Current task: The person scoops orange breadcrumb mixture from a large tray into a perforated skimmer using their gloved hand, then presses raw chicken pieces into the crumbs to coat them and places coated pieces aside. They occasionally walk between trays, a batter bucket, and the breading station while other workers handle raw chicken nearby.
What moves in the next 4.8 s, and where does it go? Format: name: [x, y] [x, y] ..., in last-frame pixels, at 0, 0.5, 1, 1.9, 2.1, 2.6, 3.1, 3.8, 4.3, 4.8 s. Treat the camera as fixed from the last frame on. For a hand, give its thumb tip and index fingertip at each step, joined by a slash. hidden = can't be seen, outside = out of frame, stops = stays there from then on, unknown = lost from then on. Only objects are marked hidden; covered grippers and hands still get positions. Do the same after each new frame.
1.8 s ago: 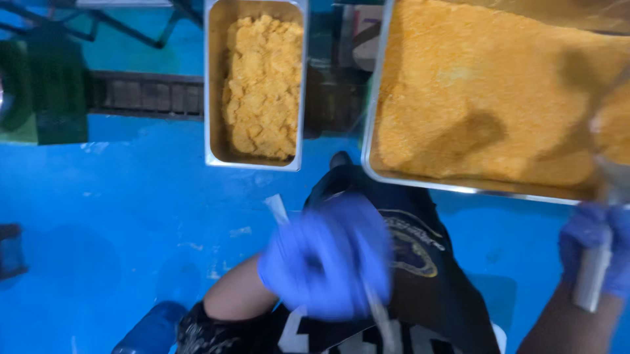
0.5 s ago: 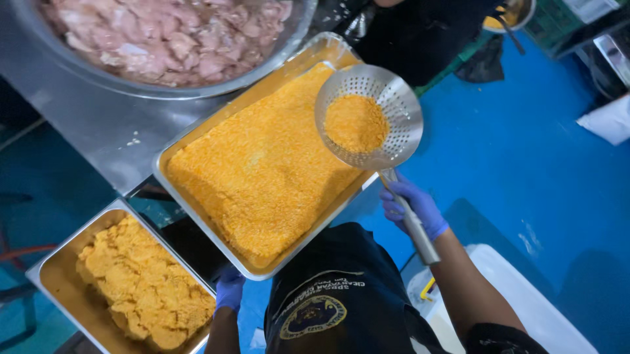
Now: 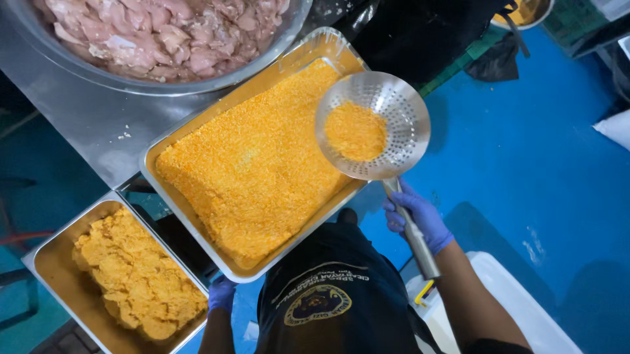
perforated metal skimmer: [376, 138] [369, 131] [354, 101] [342, 107] [345, 117] [352, 112] [359, 134] [357, 148] [364, 146] [355, 129]
left hand: [242, 262]/[235, 259] [269, 249]/[264, 248] [284, 273]/[281, 273] [278, 265]/[274, 257] [271, 266]/[269, 267] [268, 262]/[266, 257] [271, 266]/[271, 271] [271, 253]/[271, 252] [272, 250]/[271, 251] [276, 252]/[277, 254]
right hand: [398, 196]/[390, 178] [406, 185]/[392, 171] [400, 148]/[383, 136] [383, 154]/[369, 142] [387, 162]/[374, 148] [388, 163]/[377, 148] [397, 186]/[382, 167] [396, 196]/[381, 181] [405, 192]/[390, 176] [399, 174]/[379, 161]

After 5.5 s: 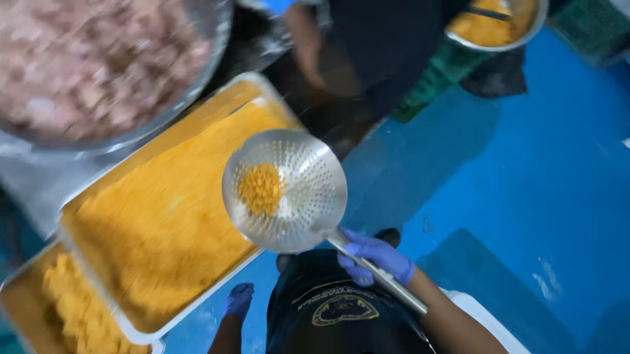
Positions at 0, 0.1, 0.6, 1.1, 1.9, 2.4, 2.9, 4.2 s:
perforated metal skimmer: [292, 199] [333, 198] [522, 174] [580, 120] outside outside [522, 91] [182, 189]
left hand: [260, 274]/[259, 273] [279, 265]/[276, 269] [409, 180]/[399, 181] [435, 133]/[422, 139] [476, 146]/[469, 155] [515, 163]/[503, 173] [511, 206]/[502, 215] [347, 322]/[340, 316]
right hand: [352, 247]/[331, 230] [393, 249]/[366, 233] [537, 227]/[513, 219] [577, 148]/[561, 149] [594, 4]/outside outside [520, 98]/[518, 103] [261, 193]/[239, 173]

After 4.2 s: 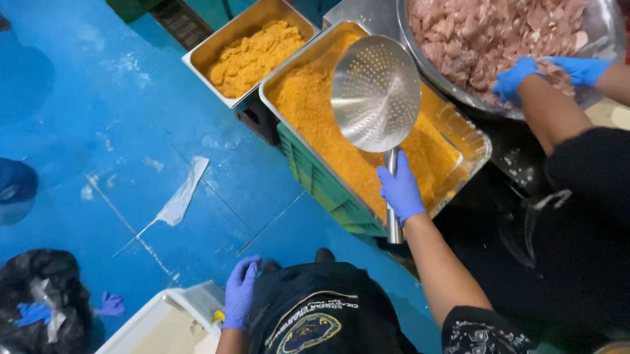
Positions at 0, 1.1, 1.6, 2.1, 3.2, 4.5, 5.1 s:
perforated metal skimmer: [378, 104] [352, 95] [382, 135] [337, 135] [371, 145] [338, 120] [328, 108]
left hand: [255, 264]/[258, 258] [277, 98]/[278, 86] [282, 93]/[287, 79] [281, 87]/[291, 72] [280, 91]/[289, 74] [299, 91]/[312, 68] [303, 84]/[313, 73]
right hand: [379, 170]/[393, 151] [353, 138]/[366, 131] [377, 183]/[401, 170] [319, 177]/[344, 174] [342, 183]/[352, 182] [312, 158]/[327, 155] [303, 146]/[321, 146]

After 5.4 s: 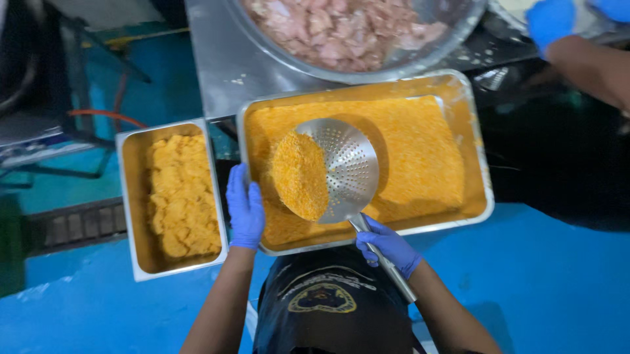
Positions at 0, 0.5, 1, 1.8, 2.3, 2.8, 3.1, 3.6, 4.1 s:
perforated metal skimmer: [331, 177] [418, 159] [442, 147] [433, 152] [440, 151] [444, 157] [453, 172] [448, 180] [441, 156]
left hand: [256, 186]/[242, 167] [269, 198]/[248, 175] [279, 211]/[261, 190] [316, 204]/[316, 196] [322, 211]/[320, 201] [321, 208]/[319, 202] stops
right hand: [362, 237]/[355, 214] [417, 232]/[416, 210] [448, 218]/[442, 202] [459, 221]/[448, 200] [464, 221]/[453, 203] [467, 228]/[458, 207] [481, 242]/[465, 217] [479, 253]/[464, 228] [471, 224]/[459, 203]

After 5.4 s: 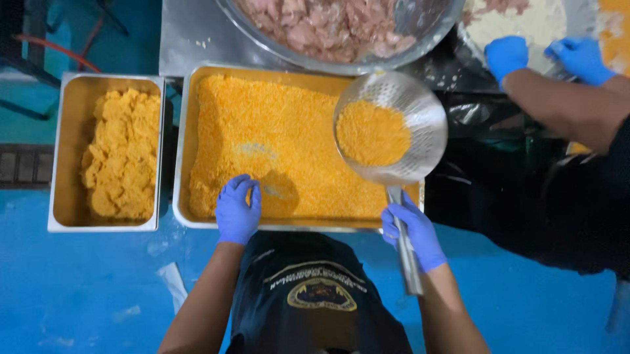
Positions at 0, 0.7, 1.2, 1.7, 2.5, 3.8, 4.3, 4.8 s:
perforated metal skimmer: [391, 139] [382, 163] [391, 186] [396, 193] [381, 177] [381, 148] [378, 154] [383, 163]
right hand: [395, 209]/[390, 194] [394, 236]/[387, 218] [397, 263]/[391, 240] [400, 267]/[394, 245] [394, 248]/[384, 228] [401, 215]/[394, 199] [398, 222]/[391, 202] [397, 234]/[392, 210]

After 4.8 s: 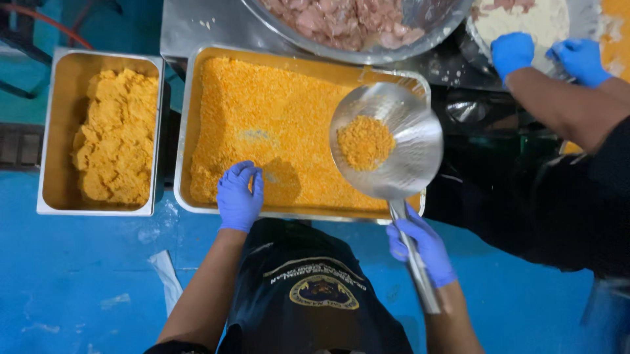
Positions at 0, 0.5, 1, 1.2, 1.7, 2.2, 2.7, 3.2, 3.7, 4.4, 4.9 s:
perforated metal skimmer: [388, 152] [392, 162] [384, 179] [380, 186] [373, 196] [370, 162] [374, 207] outside [562, 328] outside outside
left hand: [259, 176]/[258, 171] [260, 177]/[258, 172] [263, 182]/[262, 175] [267, 186]/[266, 177] [271, 192]/[272, 183] [270, 195]/[272, 180] [332, 262]/[338, 256] [369, 259]/[364, 254] [422, 270]/[413, 266] [493, 281]/[480, 280] [506, 326]/[493, 329]
right hand: [400, 223]/[395, 200] [399, 236]/[395, 212] [385, 251]/[385, 228] [380, 259]/[381, 236] [363, 266]/[369, 245] [358, 230]/[363, 206] [376, 287]/[370, 257] outside [542, 351]/[530, 342] outside outside

